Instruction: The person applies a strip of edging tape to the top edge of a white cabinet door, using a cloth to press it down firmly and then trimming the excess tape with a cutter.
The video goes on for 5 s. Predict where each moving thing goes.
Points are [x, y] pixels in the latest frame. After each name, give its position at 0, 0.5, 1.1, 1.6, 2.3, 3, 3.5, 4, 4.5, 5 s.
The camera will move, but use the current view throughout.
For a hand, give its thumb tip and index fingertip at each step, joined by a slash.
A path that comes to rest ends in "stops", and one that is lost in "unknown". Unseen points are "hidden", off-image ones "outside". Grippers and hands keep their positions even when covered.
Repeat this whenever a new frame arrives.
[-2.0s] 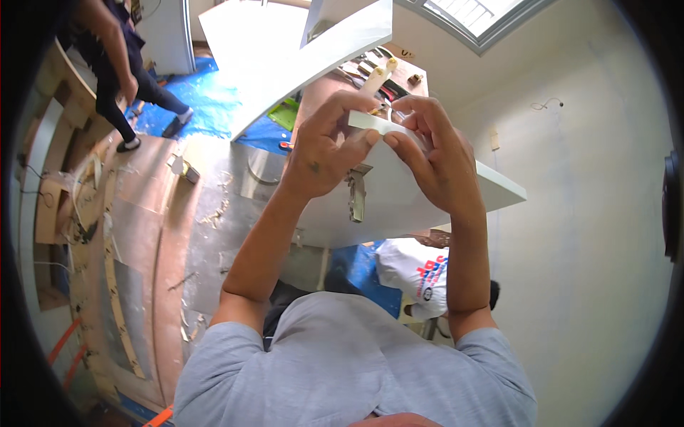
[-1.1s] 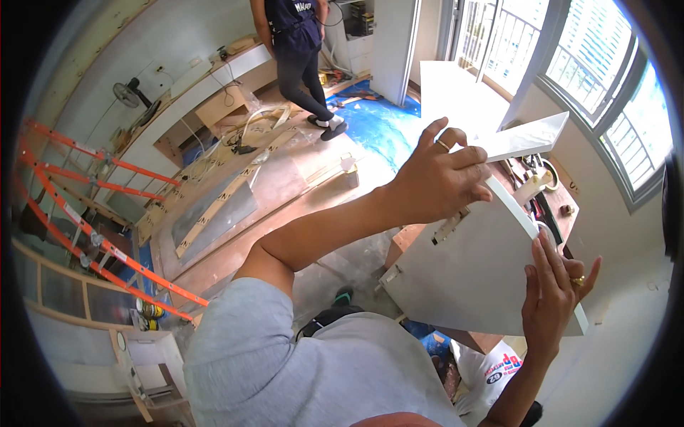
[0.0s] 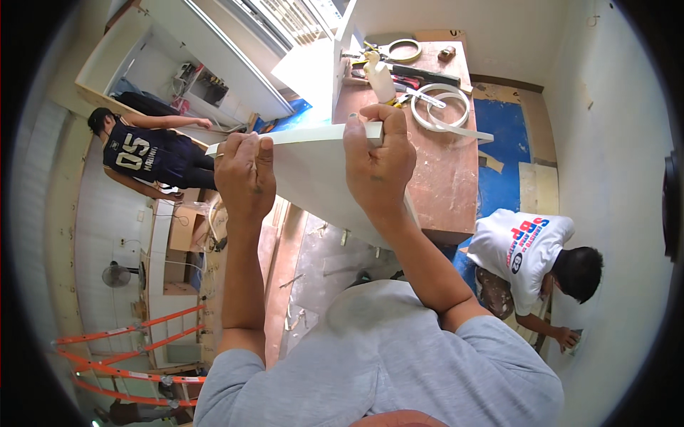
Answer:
white cabinet door with hinges: [321, 181] [348, 189] [347, 214] [332, 229] [298, 218] [297, 214] [300, 219] [285, 221] [299, 215] [294, 209]
left hand: [267, 138]/[260, 136] [347, 157]/[348, 127] [350, 189]/[352, 143] [328, 168]/[335, 145] [357, 152]/[352, 146] [345, 153]/[344, 138] [323, 157]/[320, 156] [280, 146]/[286, 140] [294, 152]/[301, 144] [268, 151]/[276, 143]
right hand: [352, 119]/[367, 111] [352, 146]/[376, 127] [348, 168]/[388, 130] [347, 183]/[385, 136] [391, 132]/[385, 124] [394, 133]/[397, 131] [391, 139]/[384, 129] [301, 143]/[316, 135] [318, 134]/[328, 130] [316, 127]/[326, 123]

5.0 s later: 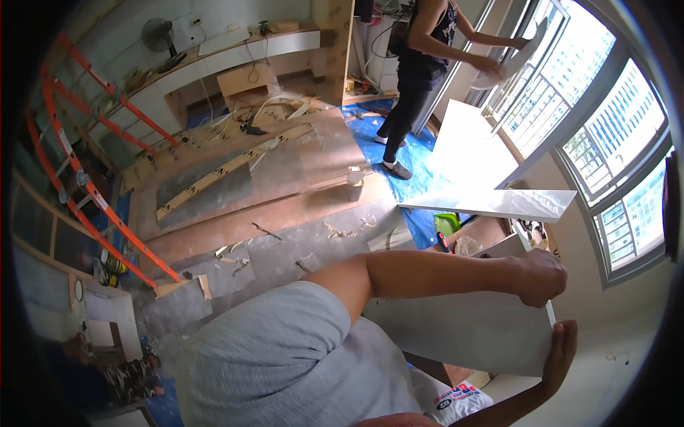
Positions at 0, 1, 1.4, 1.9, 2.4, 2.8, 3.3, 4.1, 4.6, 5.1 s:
white cabinet door with hinges: [476, 315] [501, 309] [499, 316] [499, 312] [495, 318] [491, 331] [509, 337] [509, 362] stops
left hand: [534, 296]/[539, 298] [522, 246]/[527, 241] [513, 233]/[518, 229] [510, 237]/[519, 229] [520, 244]/[529, 236] [514, 262]/[521, 246] [521, 283]/[535, 259] [543, 328]/[552, 322] [541, 331]/[552, 327] [543, 327]/[548, 323]
right hand: [557, 328]/[557, 330] [548, 304]/[551, 301] [540, 268]/[545, 261] [527, 252]/[536, 245] [518, 259]/[520, 247] [523, 331]/[542, 312] [549, 366]/[557, 362] [553, 354]/[557, 349] stops

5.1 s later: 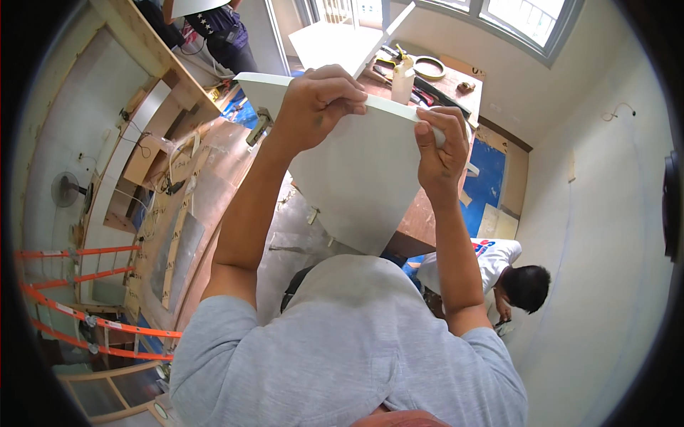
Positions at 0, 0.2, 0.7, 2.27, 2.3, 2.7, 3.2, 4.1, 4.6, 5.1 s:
white cabinet door with hinges: [353, 171] [352, 166] [355, 165] [341, 176] [342, 175] [348, 179] [356, 171] [377, 183] [362, 182] [348, 164]
left hand: [360, 108]/[360, 99] [336, 71]/[335, 72] [344, 87]/[342, 84] [362, 102]/[368, 87] [362, 102]/[368, 87] [397, 105]/[362, 89] [370, 104]/[363, 85] [406, 121]/[410, 104] [414, 115]/[412, 107] [343, 84]/[345, 78]
right hand: [413, 121]/[421, 113] [416, 119]/[421, 110] [418, 118]/[422, 111] [396, 106]/[397, 93] [402, 109]/[399, 94] [418, 121]/[422, 102] [414, 122]/[434, 97] [453, 133]/[438, 105] [413, 125]/[431, 118] [426, 113]/[437, 115]

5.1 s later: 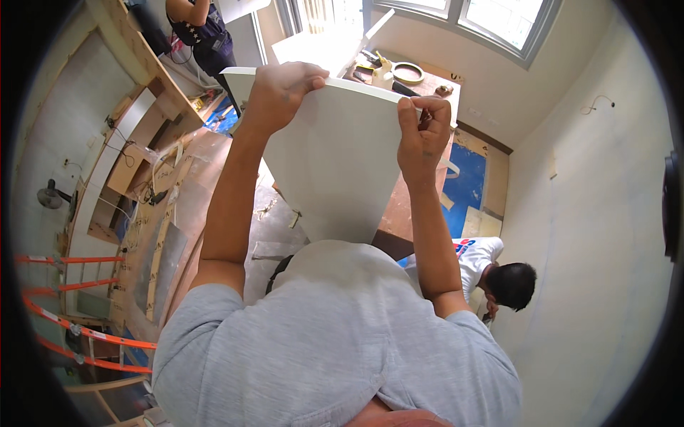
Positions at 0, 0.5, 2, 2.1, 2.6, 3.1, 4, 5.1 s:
white cabinet door with hinges: [326, 155] [324, 163] [318, 159] [318, 159] [310, 154] [312, 152] [295, 141] [286, 135]
left hand: [320, 79]/[323, 74] [336, 91]/[332, 71] [315, 83]/[318, 75] [308, 80]/[314, 76] [304, 82]/[306, 76] [293, 83]/[309, 75] [252, 86]/[260, 77] [252, 78]/[252, 76]
right hand: [400, 103]/[411, 105] [363, 107]/[359, 84] [347, 77]/[352, 79] [343, 79]/[350, 79] [338, 82]/[345, 72] [326, 86]/[326, 73] [320, 90]/[312, 79] [285, 88]/[295, 78]

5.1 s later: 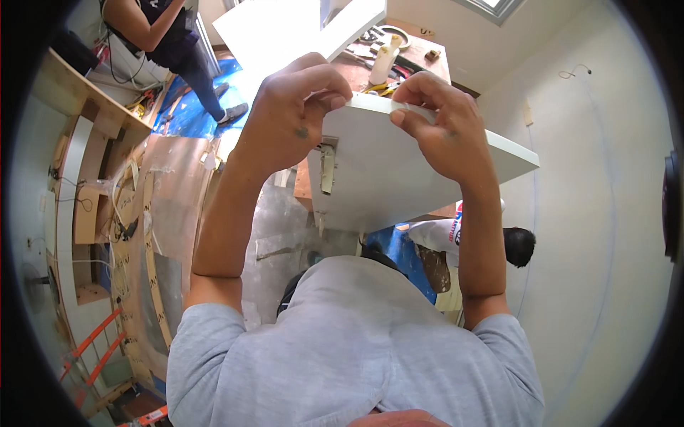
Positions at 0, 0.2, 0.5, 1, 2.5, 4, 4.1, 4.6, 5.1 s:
white cabinet door with hinges: [385, 171] [384, 170] [393, 179] [384, 172] [412, 179] [422, 175] stops
stained off-white cloth: hidden hidden hidden hidden [442, 124] [561, 34] [546, 86] [416, 252] [379, 214]
left hand: [333, 99]/[340, 97] [333, 99]/[341, 93] [377, 132]/[388, 111] [319, 109]/[329, 98] [378, 127]/[383, 108] [437, 215]/[428, 210] [484, 219]/[488, 212] [449, 253]/[436, 228] [408, 225]/[357, 194]
right hand: [397, 118]/[402, 101] [399, 122]/[404, 98] [405, 125]/[404, 107] [406, 122]/[404, 117] [452, 171]/[450, 169] [565, 33]/[563, 17] [577, 112]/[583, 97] [449, 238]/[450, 227] [499, 151]/[522, 117]

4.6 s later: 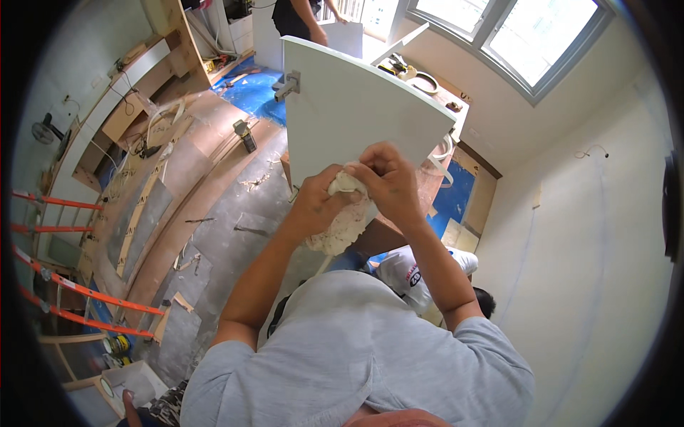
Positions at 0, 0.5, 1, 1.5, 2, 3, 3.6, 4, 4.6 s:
white cabinet door with hinges: [353, 128] [353, 128] [367, 153] [359, 144] [354, 142] [358, 143] [345, 128] [344, 124] [356, 138]
stained off-white cloth: [342, 213] [310, 138] [375, 96] [416, 112] [417, 109] [373, 94] [410, 139] [423, 148] [430, 169]
left hand: [357, 197]/[354, 171] [308, 116]/[289, 95] [388, 97]/[401, 85] [405, 106]/[418, 98] [404, 104]/[417, 101] [371, 98]/[378, 88] [406, 133]/[411, 111] [427, 129]/[417, 115] [349, 77]/[354, 66]
right hand: [354, 170]/[358, 161] [425, 115]/[444, 83] [411, 122]/[415, 97] [415, 123]/[421, 99] [421, 130]/[427, 105] [420, 127]/[425, 102] [421, 126]/[425, 101] [421, 163]/[443, 118] [439, 138]/[435, 141]

